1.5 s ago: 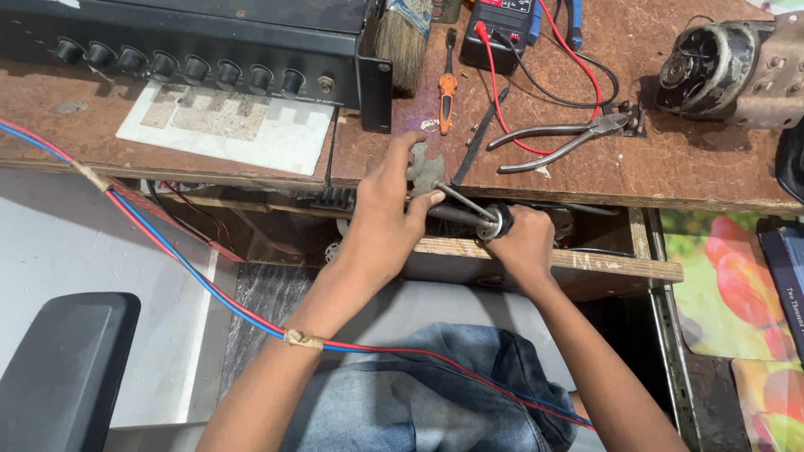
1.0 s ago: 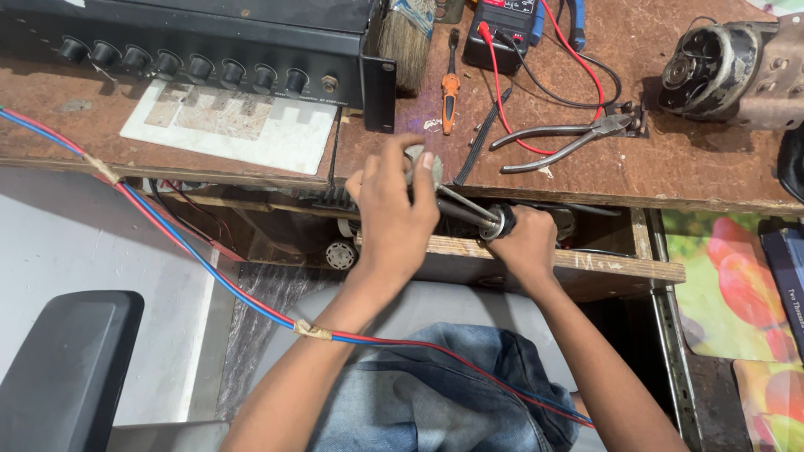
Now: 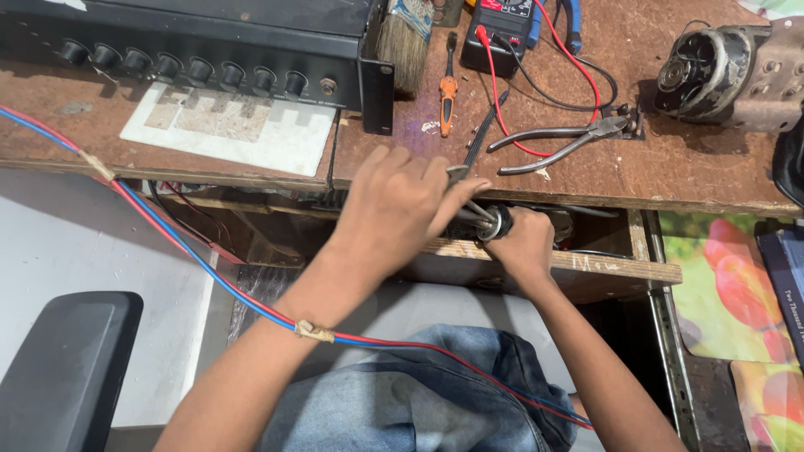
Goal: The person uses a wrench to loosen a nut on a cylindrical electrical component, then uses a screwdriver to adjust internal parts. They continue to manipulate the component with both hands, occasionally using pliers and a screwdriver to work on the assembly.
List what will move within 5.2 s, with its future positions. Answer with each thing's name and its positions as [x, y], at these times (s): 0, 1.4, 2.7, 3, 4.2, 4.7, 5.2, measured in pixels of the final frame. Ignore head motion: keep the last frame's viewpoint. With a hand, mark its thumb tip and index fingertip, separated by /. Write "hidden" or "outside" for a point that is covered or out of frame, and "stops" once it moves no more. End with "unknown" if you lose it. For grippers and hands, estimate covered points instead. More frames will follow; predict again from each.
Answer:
screwdriver with flat grey wrench-shaped head: [457, 186] [435, 186] [427, 185] [420, 191] [420, 190] [412, 188] [421, 186]
metal soldering iron barrel: [464, 220] [456, 216] [451, 218] [451, 225] [451, 218] [446, 210] [442, 213]
left hand: [480, 186]/[432, 187] [455, 193]/[400, 167] [423, 186]/[402, 172] [418, 190]/[398, 181] [422, 198]/[401, 180] [416, 195]/[395, 178] [409, 182]/[395, 170]

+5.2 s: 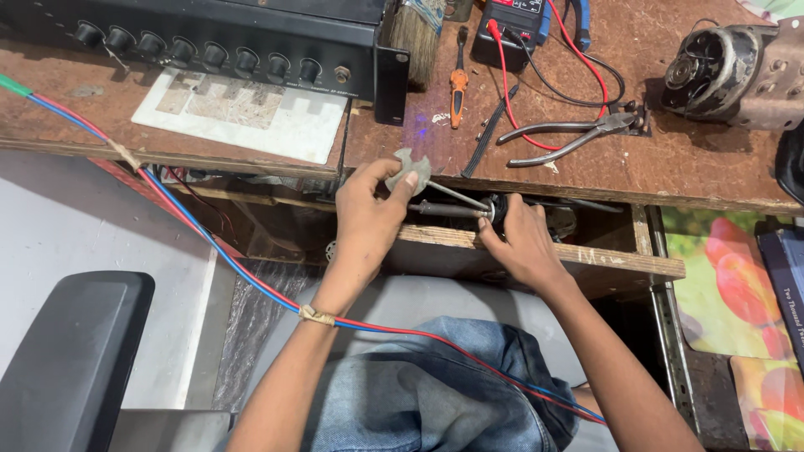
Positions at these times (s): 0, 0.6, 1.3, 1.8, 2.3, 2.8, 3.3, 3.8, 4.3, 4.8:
screwdriver with flat grey wrench-shaped head: [426, 181] [432, 190] [415, 205] [419, 141] [546, 108] [559, 133] [563, 119] stops
metal soldering iron barrel: [445, 210] [443, 217] [441, 220] [435, 220] [418, 223] [464, 223] [465, 219] [453, 211] [450, 207] [451, 202]
black soldering iron handle: [501, 211] [497, 214] [495, 215] [491, 218] [485, 227] [488, 225] [493, 223] [496, 220] stops
left hand: [414, 176]/[400, 164] [410, 206]/[407, 151] [401, 189]/[380, 173] [399, 140]/[384, 124] [552, 121]/[539, 89] [528, 136]/[550, 105] [440, 234]/[457, 210] [461, 227]/[465, 217] [455, 226]/[467, 209] [467, 227]/[482, 212]
right hand: [481, 222]/[508, 213] [479, 228]/[506, 218] [476, 229]/[504, 219] [472, 231]/[501, 220] [464, 238]/[491, 206] [461, 240]/[495, 201] [470, 243]/[502, 201] [485, 231]/[493, 196] [492, 233]/[499, 199] [483, 236]/[495, 193]

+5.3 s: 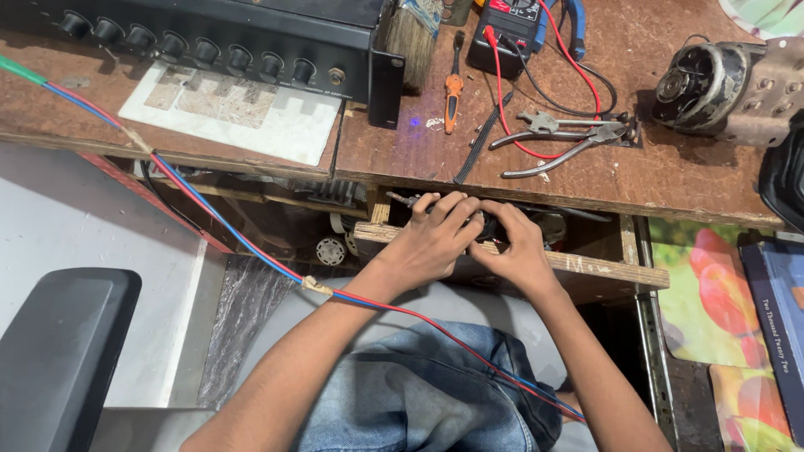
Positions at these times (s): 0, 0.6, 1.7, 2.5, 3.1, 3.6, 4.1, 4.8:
left hand: [454, 242]/[477, 221] [460, 244]/[474, 222] [453, 243]/[471, 223] [458, 233]/[470, 209] [461, 239]/[468, 219] [467, 230]/[466, 228] [472, 225]/[467, 229] [468, 223]/[459, 233]

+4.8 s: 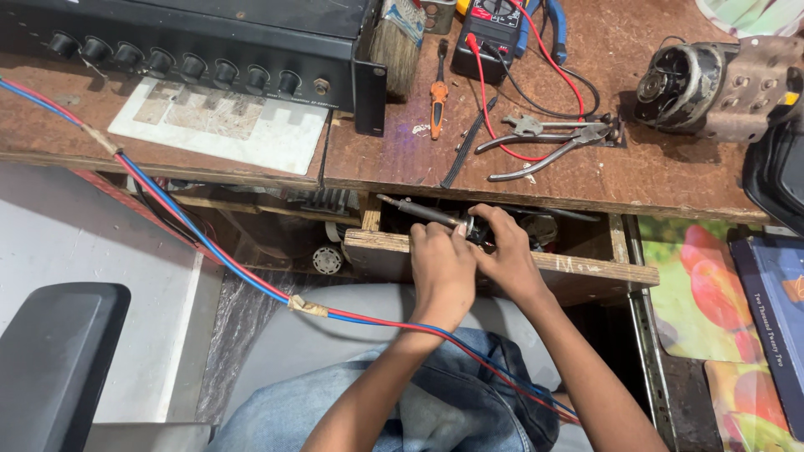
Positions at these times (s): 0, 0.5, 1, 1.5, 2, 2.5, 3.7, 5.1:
metal soldering iron barrel: [427, 212] [425, 215] [453, 223] [443, 225] [446, 226] [423, 204] [521, 172] [508, 144]
left hand: [461, 228]/[453, 238] [460, 228]/[453, 236] [439, 197]/[435, 189] [445, 146]/[437, 140] [427, 235]/[441, 215] [406, 226]/[416, 192] [505, 170]/[520, 144] [442, 142]/[433, 108]
right hand: [469, 245]/[476, 208] [468, 242]/[472, 208] [457, 247]/[473, 212] [455, 249]/[471, 214] [454, 252]/[471, 214] [452, 243]/[465, 211] [483, 231]/[470, 223] [535, 168]/[565, 132]

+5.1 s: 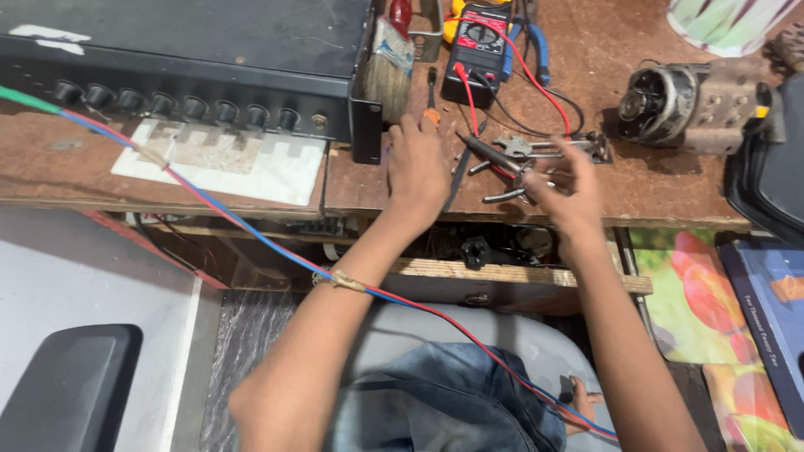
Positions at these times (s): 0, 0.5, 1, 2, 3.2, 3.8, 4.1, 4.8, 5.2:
orange-handled file tool: [431, 116] [433, 114] [417, 116] [492, 193] [496, 194] [486, 188] [474, 181] [487, 184] [478, 179]
left hand: [435, 160]/[425, 127] [437, 150]/[427, 138] [425, 167]/[402, 147] [475, 242]/[485, 192] [494, 215]/[491, 185] [487, 210]/[484, 175] [475, 213]/[475, 174] [481, 201]/[484, 169] [478, 201]/[481, 173]
right hand: [526, 182]/[553, 145] [507, 179]/[523, 157] [513, 188]/[530, 155] [515, 187]/[528, 157] [520, 185]/[534, 154] [517, 186]/[532, 152] [517, 187]/[535, 154] [527, 179]/[542, 153] [543, 165]/[559, 150]

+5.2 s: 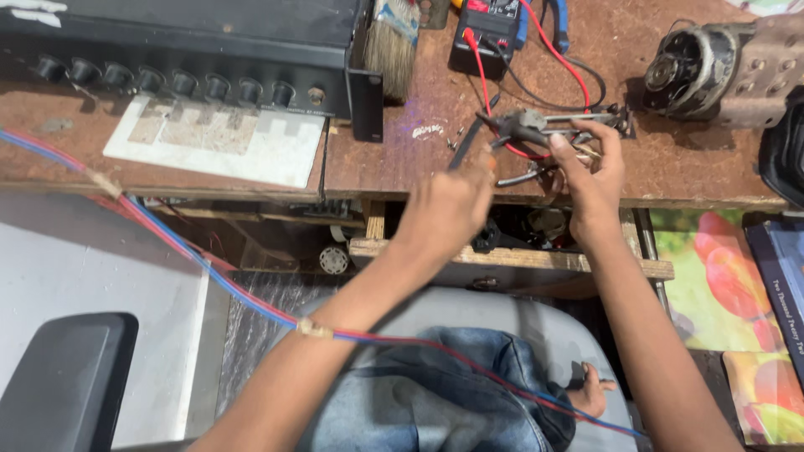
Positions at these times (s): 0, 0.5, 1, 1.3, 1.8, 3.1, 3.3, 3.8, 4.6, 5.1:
orange-handled file tool: [489, 157] [478, 145] [477, 148] [488, 152] [496, 157] [498, 159] [502, 166] [493, 164] [549, 179] [559, 182]
left hand: [488, 181]/[491, 150] [485, 172]/[486, 152] [485, 176]/[488, 152] [489, 178]/[488, 147] [495, 184]/[496, 152] [494, 188]/[496, 153] [494, 190]/[497, 158] [490, 188]/[496, 151] [537, 210]/[540, 170] [569, 219]/[560, 175]
right hand: [558, 142]/[575, 125] [568, 132]/[574, 133] [569, 128]/[576, 135] [570, 125]/[576, 138] [545, 157]/[569, 128] [549, 157]/[562, 128] [550, 153]/[561, 136] [556, 145]/[570, 137] [563, 149]/[587, 125] [559, 143]/[574, 134]

